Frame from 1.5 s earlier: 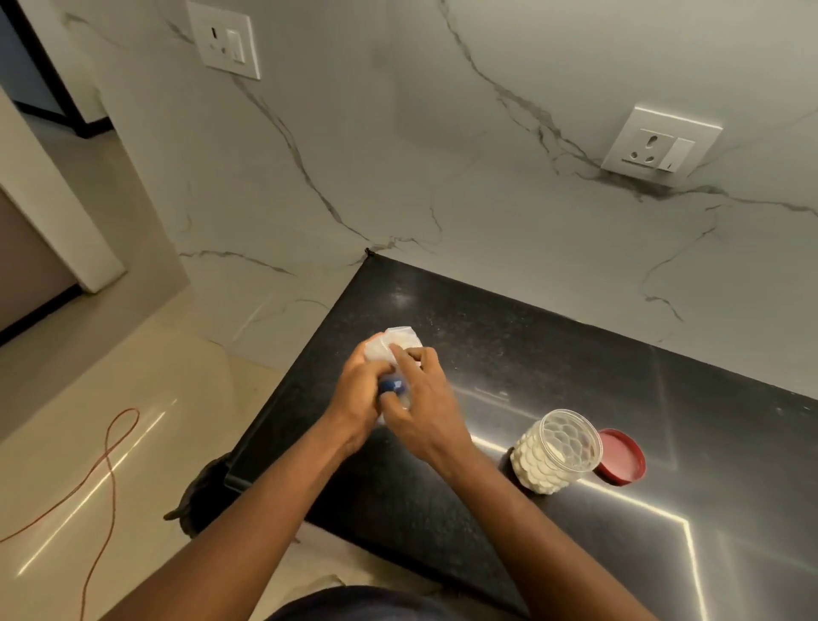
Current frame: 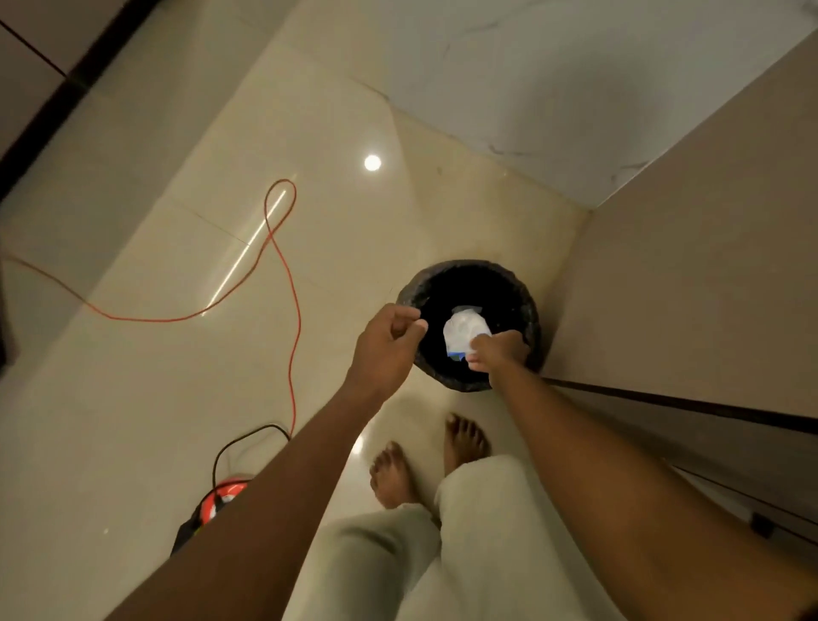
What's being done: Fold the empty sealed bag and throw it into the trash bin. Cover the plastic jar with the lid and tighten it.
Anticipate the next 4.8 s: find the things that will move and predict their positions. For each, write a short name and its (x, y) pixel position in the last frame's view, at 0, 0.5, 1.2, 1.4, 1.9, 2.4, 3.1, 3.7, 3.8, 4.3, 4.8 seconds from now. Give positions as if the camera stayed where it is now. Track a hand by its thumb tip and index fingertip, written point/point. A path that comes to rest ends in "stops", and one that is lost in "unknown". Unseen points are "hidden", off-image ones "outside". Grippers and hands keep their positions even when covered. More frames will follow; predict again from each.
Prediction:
left hand: (421, 325)/(420, 321) (437, 405)/(441, 392) unknown
right hand: (477, 345)/(483, 349) (501, 391)/(498, 378) unknown

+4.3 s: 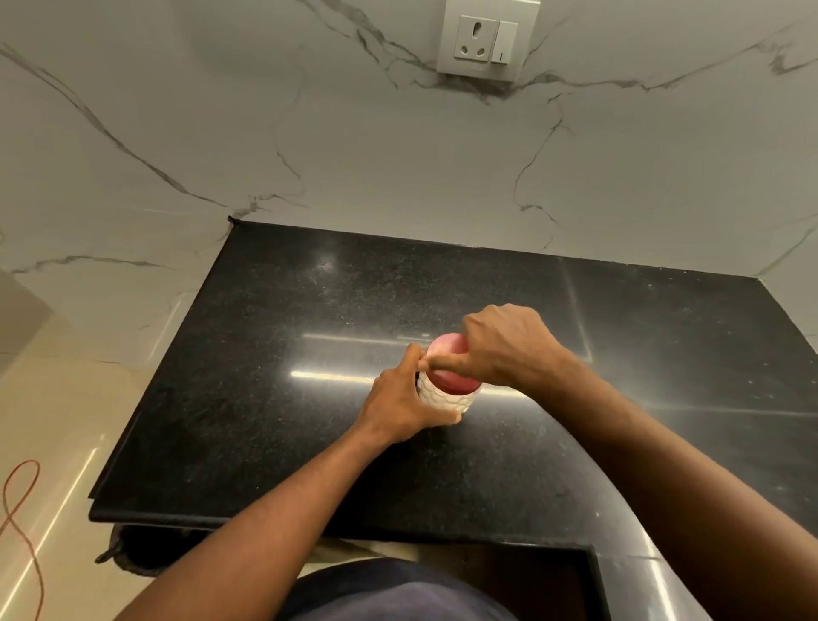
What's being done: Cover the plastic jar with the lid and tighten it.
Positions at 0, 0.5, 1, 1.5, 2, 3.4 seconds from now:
clear textured plastic jar: (446, 388) (447, 391) (447, 389) (439, 388) (440, 387) (425, 352)
red round jar lid: (454, 362) (453, 364) (452, 363) (447, 367) (447, 363) (428, 324)
left hand: (465, 419)/(436, 358) (465, 418)/(434, 359) (467, 418)/(435, 357) (467, 418)/(437, 356) (465, 417)/(433, 359) (440, 381)/(413, 323)
right hand: (424, 364)/(473, 346) (442, 355)/(456, 342) (439, 374)/(435, 336) (436, 402)/(429, 336) (428, 386)/(430, 340) (407, 365)/(441, 307)

